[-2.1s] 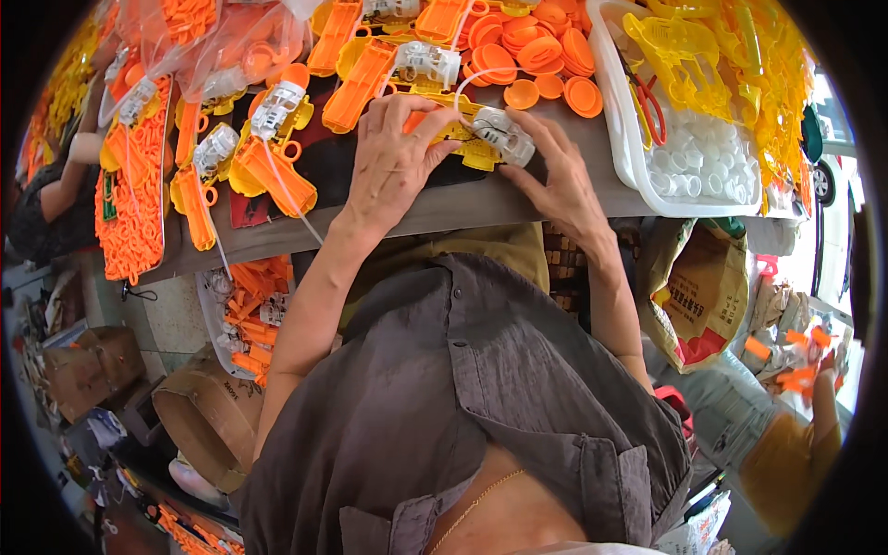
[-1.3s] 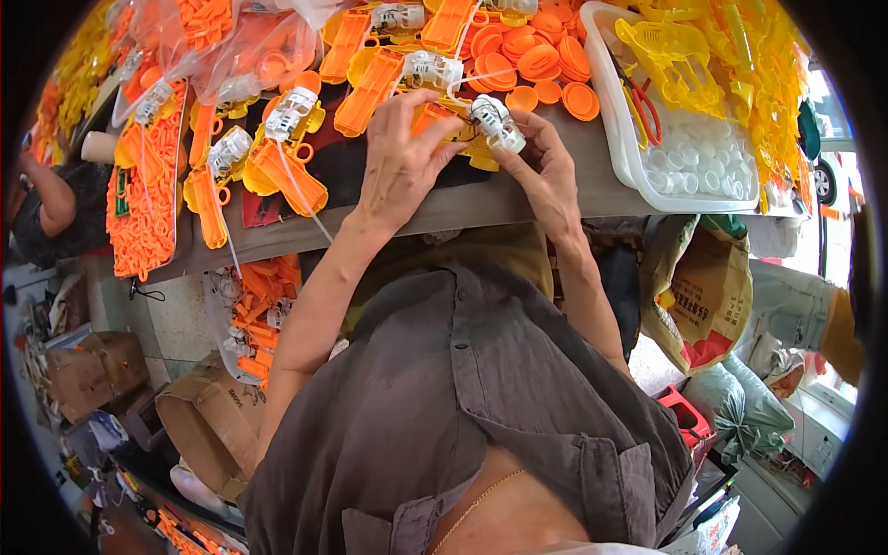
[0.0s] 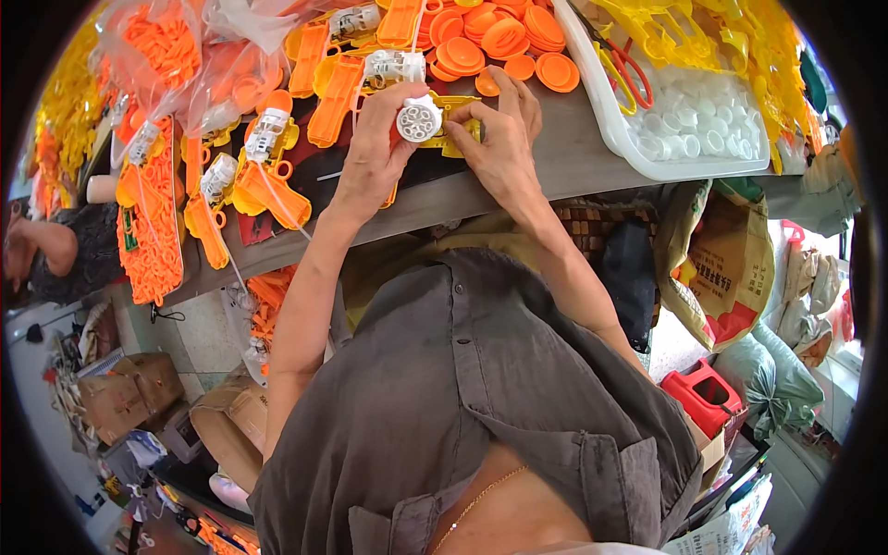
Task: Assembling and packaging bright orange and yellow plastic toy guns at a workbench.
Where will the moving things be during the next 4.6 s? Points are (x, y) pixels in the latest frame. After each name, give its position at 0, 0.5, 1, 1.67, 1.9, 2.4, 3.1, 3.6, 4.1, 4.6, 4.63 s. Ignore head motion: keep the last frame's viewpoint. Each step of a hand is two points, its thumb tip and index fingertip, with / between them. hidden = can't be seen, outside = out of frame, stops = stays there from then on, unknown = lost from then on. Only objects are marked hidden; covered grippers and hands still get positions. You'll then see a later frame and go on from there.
orange and yellow toy gun assembly: (427, 125) (430, 122) (443, 123) (413, 117) (414, 112) (415, 114) (410, 115) (421, 140) (419, 141) (431, 135) (432, 136)
left hand: (421, 137)/(422, 91) (423, 131)/(428, 88) (426, 132)/(443, 91) (406, 110)/(420, 64) (408, 109)/(419, 67) (413, 111)/(430, 70) (410, 115)/(417, 77) (429, 150)/(441, 122) (440, 169)/(445, 123) (457, 161)/(460, 118) (457, 162)/(461, 117)
right hand: (447, 125)/(457, 117) (444, 127)/(450, 122) (448, 132)/(447, 112) (448, 149)/(461, 62) (447, 144)/(459, 65) (448, 143)/(461, 68) (432, 146)/(456, 68) (464, 164)/(465, 102) (450, 9)/outside (439, 5)/outside (435, 2)/outside

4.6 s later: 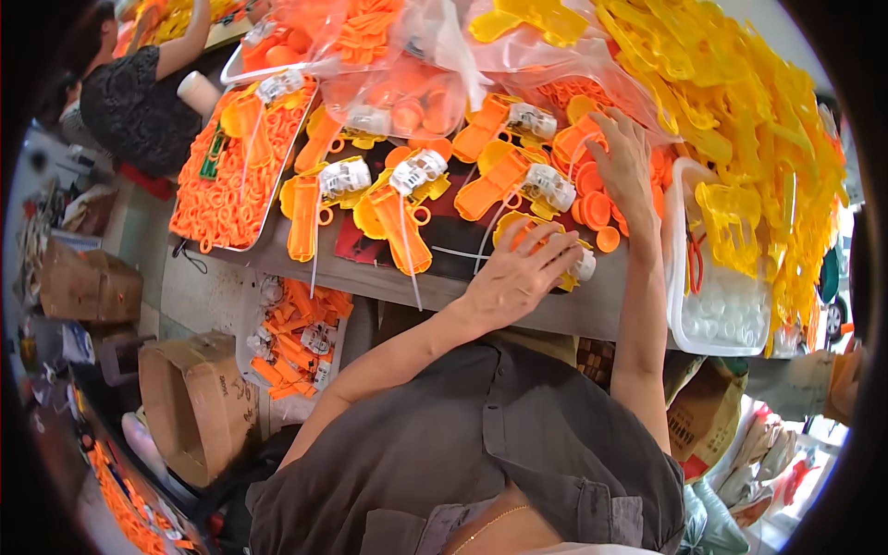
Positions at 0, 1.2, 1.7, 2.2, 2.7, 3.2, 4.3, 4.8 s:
clear plastic bag of orange caps: (404, 92) (417, 87) (431, 83) (420, 78) (415, 86) stops
left hand: (553, 280)/(578, 250) (563, 284)/(583, 252) (564, 283)/(585, 250) (561, 286)/(583, 251) (558, 283)/(578, 249) (582, 281)/(591, 249) (591, 276)/(601, 254) (575, 298)/(593, 277)
right hand: (593, 140)/(595, 114) (375, 108)/(369, 97) (442, 79)/(433, 73) (460, 53)/(449, 50) (456, 50)/(441, 44) (301, 168)/(277, 163) (225, 216)/(221, 206) (178, 190)/(186, 177)

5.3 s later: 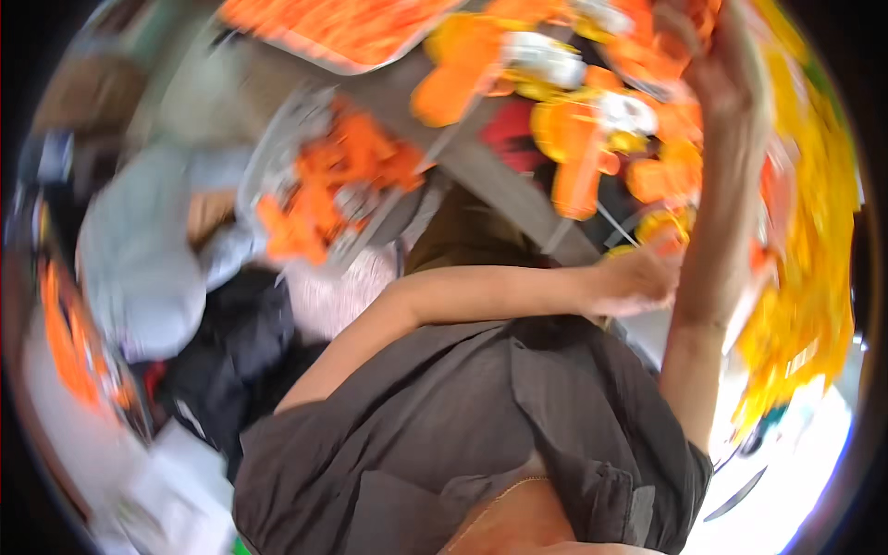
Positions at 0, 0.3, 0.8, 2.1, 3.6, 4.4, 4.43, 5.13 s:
orange and yellow toy gun assembly: (665, 239) (669, 247) (672, 260) (663, 259) (661, 254) (673, 250) (672, 250) (682, 265)
handful of orange ring triggers: (657, 226) (726, 357) (691, 277) stops
left hand: (661, 277)/(667, 270) (646, 269)/(679, 255) (635, 264)/(672, 254) (637, 235)/(636, 223) (642, 236)/(645, 220) (633, 254)/(647, 250) (630, 257)/(645, 250) (641, 245)/(665, 240)
right hand: outside (757, 335)/(746, 335) (683, 271)/(690, 260) (654, 294)/(668, 293) (612, 276)/(629, 255) (646, 259)/(668, 246) (647, 259)/(669, 246) (671, 298)/(703, 297)

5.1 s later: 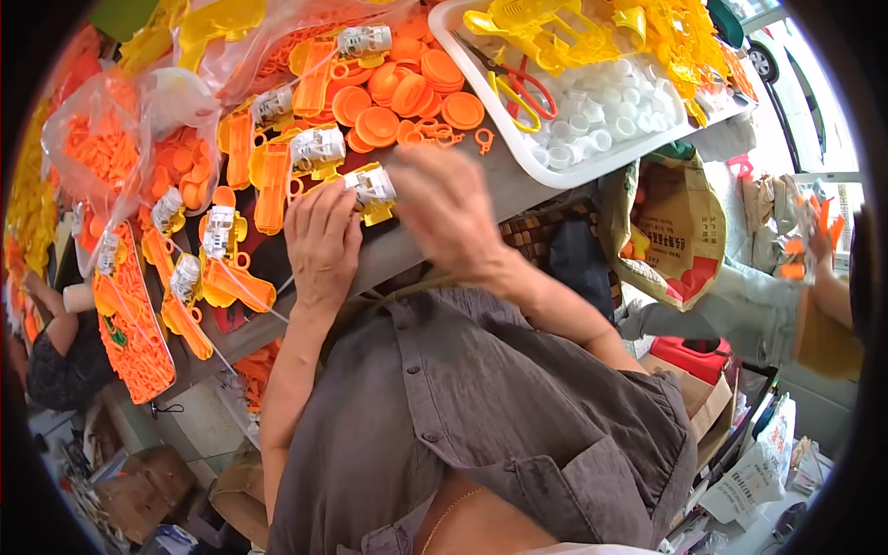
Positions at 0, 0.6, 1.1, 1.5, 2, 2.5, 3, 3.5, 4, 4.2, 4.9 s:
red and yellow handled scissors: (511, 86) (529, 79) (576, 151) (429, 305) (407, 318) (410, 316) (349, 293) (324, 289) (356, 322) (349, 329) (345, 317)
left hand: (352, 215)/(350, 189) (325, 252)/(308, 226) (321, 257)/(298, 229) (357, 272)/(341, 256) (364, 280)/(362, 271) (370, 289)/(361, 280) (303, 240)/(294, 236) (293, 247)/(286, 244) (243, 328)/(250, 310) (287, 319)/(283, 316) (296, 297)/(287, 299)
right hand: (406, 203)/(395, 174) (539, 94)/(537, 67) (607, 187)/(529, 153) (430, 311)/(410, 332) (405, 327)/(404, 346) (404, 329)/(414, 347) (344, 297)/(349, 335) (318, 290)/(326, 329) (347, 330)/(375, 354) (342, 346)/(371, 358) (338, 332)/(371, 346)

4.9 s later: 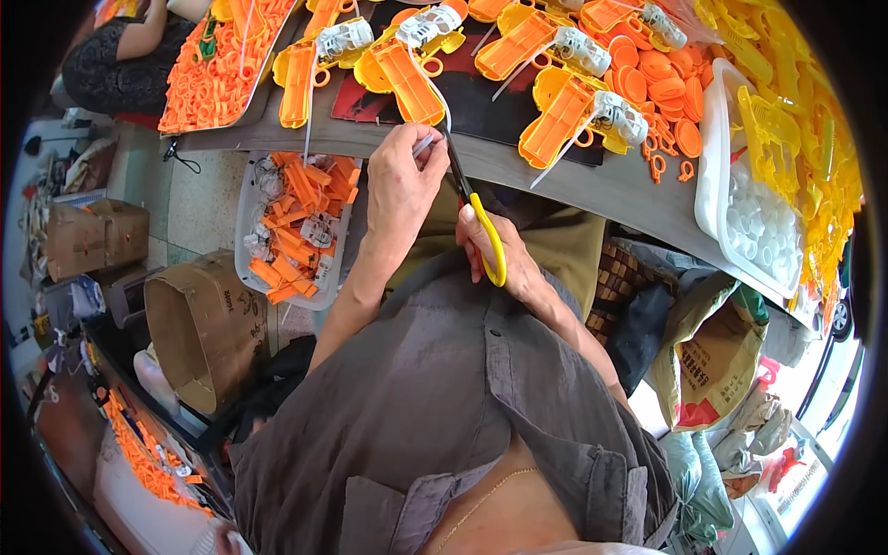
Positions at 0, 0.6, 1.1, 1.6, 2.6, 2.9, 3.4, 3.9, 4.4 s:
red and yellow handled scissors: (469, 201) (463, 217) (334, 188) (340, 191) (547, 140) (615, 116) (596, 89) stops
left hand: (442, 145)/(431, 139) (333, 153)/(362, 144) (305, 144)/(306, 143) (310, 147)/(309, 148) outside (590, 5)/outside (577, 42)/(569, 35) (581, 43)/(568, 36) (584, 47)/(568, 38)
right hand: (465, 205)/(463, 247) (460, 218)/(452, 258) (317, 189)/(339, 226) (318, 198)/(343, 230) (566, 133)/(523, 180) (633, 109)/(570, 131) (615, 77)/(547, 116) (606, 77)/(546, 113) (606, 75)/(546, 112)

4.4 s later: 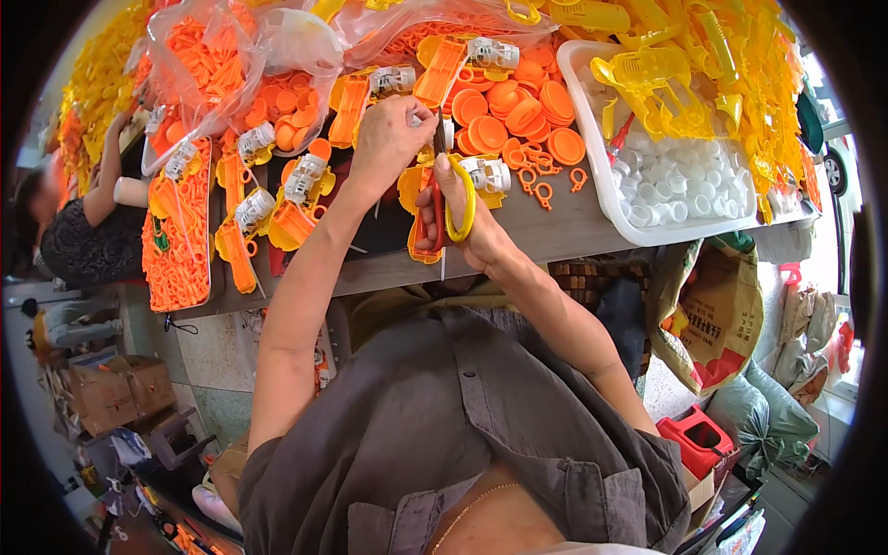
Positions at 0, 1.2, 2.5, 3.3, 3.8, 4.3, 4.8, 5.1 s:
orange and yellow toy gun assembly: (237, 230) (237, 230) (237, 230) (237, 230) (239, 238) (262, 250) stops
red and yellow handled scissors: (444, 164) (385, 211) (362, 204) (356, 255) (309, 257) (323, 245) (320, 237) (304, 245)
left hand: (434, 121)/(421, 118) (344, 150)/(335, 150) (328, 155)/(326, 156) (234, 184)/(238, 176) (222, 243)/(220, 241) (294, 261)/(254, 227) (250, 210)/(240, 206) (256, 211)/(252, 210)
right hand: (446, 152)/(421, 205) (374, 208)/(375, 253) (350, 202)/(364, 251) (344, 260)/(368, 295) (302, 256)/(324, 293) (320, 238)/(339, 279) (317, 233)/(339, 274) (298, 240)/(321, 282)

